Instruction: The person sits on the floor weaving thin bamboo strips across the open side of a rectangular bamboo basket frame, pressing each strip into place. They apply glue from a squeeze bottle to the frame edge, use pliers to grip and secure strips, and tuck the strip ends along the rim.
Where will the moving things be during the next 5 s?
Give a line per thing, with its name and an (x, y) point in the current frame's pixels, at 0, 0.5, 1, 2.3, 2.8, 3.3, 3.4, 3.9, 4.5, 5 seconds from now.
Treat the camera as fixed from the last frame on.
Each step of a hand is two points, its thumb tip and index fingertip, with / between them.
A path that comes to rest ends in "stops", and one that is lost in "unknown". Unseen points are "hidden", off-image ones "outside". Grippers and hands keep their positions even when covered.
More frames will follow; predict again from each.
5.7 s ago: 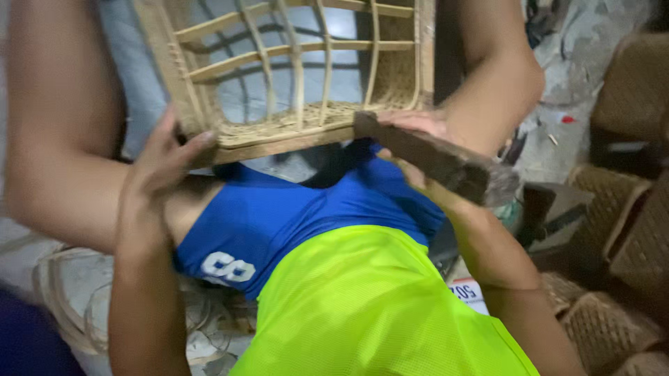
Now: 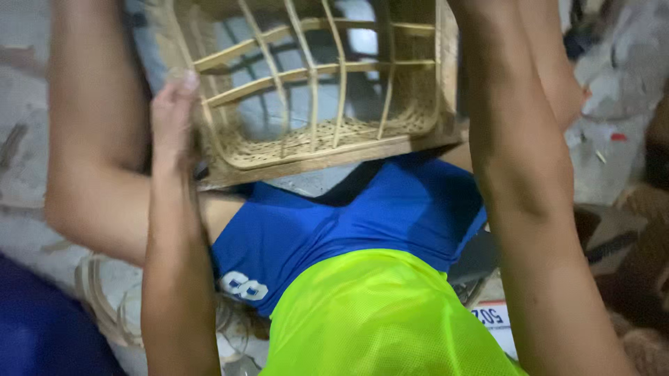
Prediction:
bamboo basket in wooden frame: (314, 68) (316, 65) (283, 73) (326, 69) (357, 58) (361, 53) (361, 53) (361, 50) (358, 50) (330, 46)
dark metal pliers: hidden hidden hidden (532, 44) outside outside outside outside outside outside
left hand: (191, 77)/(197, 68) (194, 80)/(203, 65) (178, 101)/(192, 97) (434, 110)/(433, 95) (440, 79)/(454, 84) (435, 68)/(441, 60) (437, 71)/(444, 65) (444, 67)/(457, 64) (458, 65)/(477, 62) (366, 80)/(390, 95)

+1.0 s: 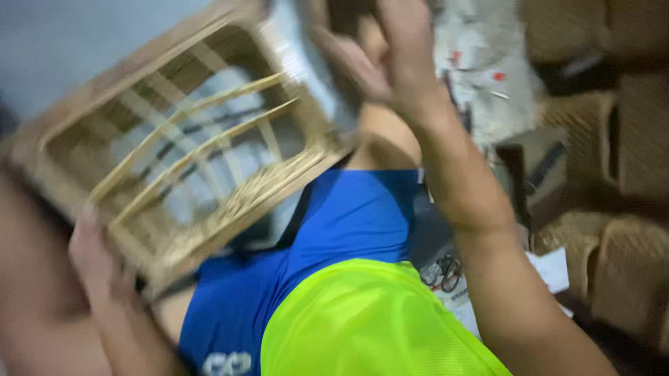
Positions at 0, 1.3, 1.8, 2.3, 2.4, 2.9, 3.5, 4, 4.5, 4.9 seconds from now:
bamboo basket in wooden frame: (188, 146) (205, 130) (233, 108) (232, 102) (232, 103) (232, 100) (226, 102) (190, 113) (201, 112) (201, 140)
dark metal pliers: hidden (333, 42) (256, 36) (248, 34) (246, 34) (241, 23) (236, 22) (160, 76) (171, 75) (321, 84)
left hand: (95, 215)/(110, 205) (306, 121)/(304, 108) (303, 94)/(318, 92) (292, 88)/(295, 79) (295, 89)/(300, 81) (299, 84)/(308, 76) (303, 78)/(315, 70) (232, 126)/(258, 127) (235, 127)/(250, 124) (196, 206)/(213, 199)

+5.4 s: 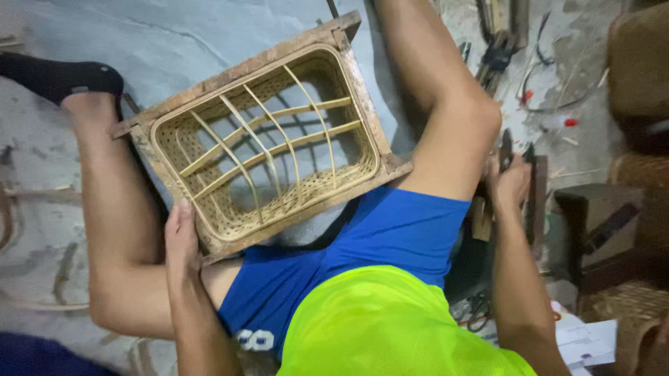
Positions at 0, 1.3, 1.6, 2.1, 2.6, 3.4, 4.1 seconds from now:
bamboo basket in wooden frame: (267, 144) (261, 134) (251, 154) (267, 134) (281, 105) (275, 111) (275, 113)
dark metal pliers: (506, 155) hidden (492, 158) hidden hidden hidden hidden
glue bottle with red nozzle: (556, 122) (556, 122) (556, 122) (566, 92) (309, 172) (257, 205) (259, 204)
left hand: (186, 201)/(194, 188) (158, 190)/(176, 183) (140, 130)/(162, 129) (107, 86)/(139, 88) (180, 167)/(194, 155) (185, 168)/(192, 157) (186, 169)/(194, 156)
right hand: (491, 157)/(511, 153) (491, 141)/(498, 150) (528, 115)/(556, 114) (535, 85)/(560, 75) (337, 173)/(326, 153) (290, 202)/(276, 185) (292, 202)/(279, 185)

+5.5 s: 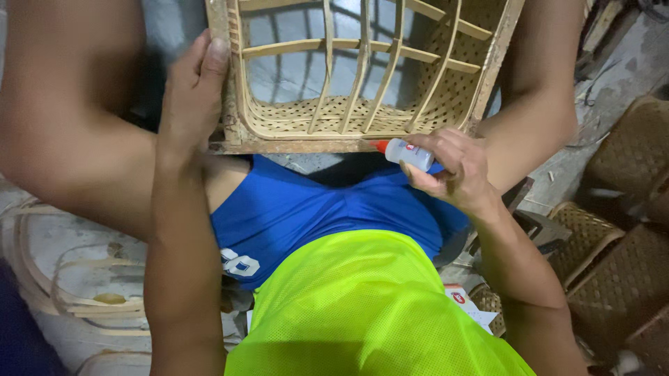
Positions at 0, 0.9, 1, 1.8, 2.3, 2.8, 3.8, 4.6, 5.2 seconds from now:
bamboo basket in wooden frame: (361, 42) (352, 48) (351, 49) (345, 58) (357, 52) (372, 36) (375, 26) (361, 41) (358, 51)
glue bottle with red nozzle: (406, 154) (458, 161) (458, 160) (493, 166) (470, 14) outside outside outside outside
left hand: (222, 41)/(231, 26) (214, 51)/(229, 53) (213, 50)/(230, 60) (209, 61)/(220, 73) (214, 60)/(222, 60) (228, 52)/(227, 35) (229, 47)/(223, 26) (227, 54)/(228, 35) (227, 56)/(229, 34)
right hand: (406, 161)/(413, 138) (451, 168)/(463, 146) (451, 170)/(462, 147) (486, 169)/(510, 153) (465, 41)/(471, 8) outside outside outside outside

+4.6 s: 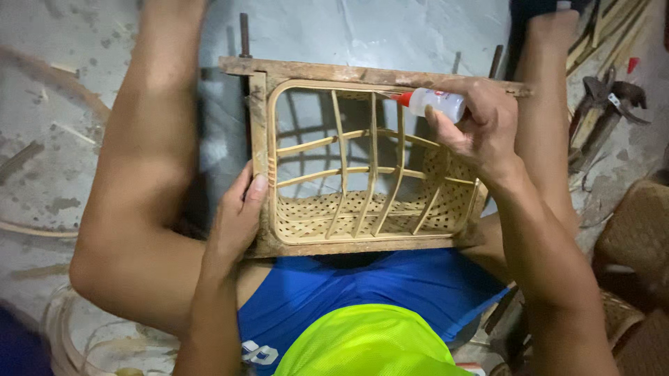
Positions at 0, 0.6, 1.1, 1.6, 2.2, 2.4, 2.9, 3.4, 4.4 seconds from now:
bamboo basket in wooden frame: (371, 162) (373, 169) (370, 171) (365, 174) (367, 174) (361, 173) (313, 156) (330, 146) (407, 74)
glue bottle with red nozzle: (433, 103) (465, 111) (488, 115) (512, 121) (541, 133) (546, 137) (596, 221) (549, 246) (571, 256)
left hand: (261, 178)/(262, 157) (262, 181)/(263, 158) (258, 183)/(257, 162) (254, 184)/(253, 173) (250, 187)/(256, 179) (245, 189)/(252, 182) (211, 155)/(210, 147) (231, 118)/(233, 111) outside
right hand: (424, 105)/(438, 87) (457, 115)/(472, 95) (477, 112)/(492, 98) (501, 120)/(515, 106) (529, 129)/(543, 122) (538, 136)/(549, 128) (571, 233)/(579, 206) (546, 226)/(567, 230) (481, 86)/(432, 88)

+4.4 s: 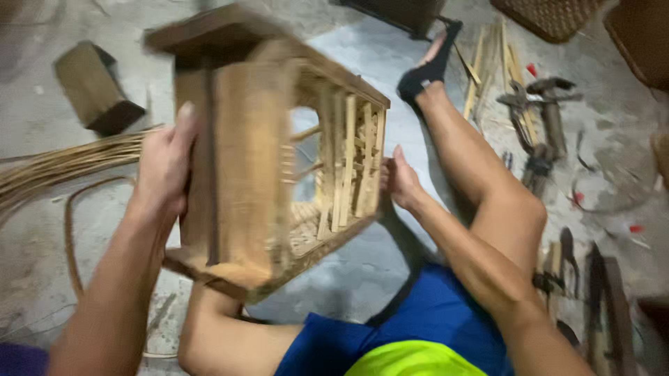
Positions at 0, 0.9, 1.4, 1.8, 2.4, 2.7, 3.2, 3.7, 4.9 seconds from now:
bamboo basket in wooden frame: (282, 157) (323, 192) (333, 201) (346, 221) stops
long dark-bladed knife: (594, 298) (594, 298) (594, 298) (607, 293) (623, 287) (490, 289) (487, 288) (470, 295) (376, 302)
left hand: (194, 115)/(216, 136) (347, 255)/(317, 228) (307, 253)/(278, 235) (274, 268)/(253, 254) (293, 287)/(291, 278) (457, 297)/(467, 285) (468, 286)/(490, 297) (466, 290)/(484, 298) (376, 303)/(383, 312)
right hand: (397, 138)/(370, 157) (373, 201)/(396, 158) (393, 200)/(402, 165) (596, 251)/(600, 247) (626, 292)/(629, 279) (535, 311)/(518, 268) (515, 315)/(499, 274) (498, 324)/(486, 284) (417, 324)/(394, 295)

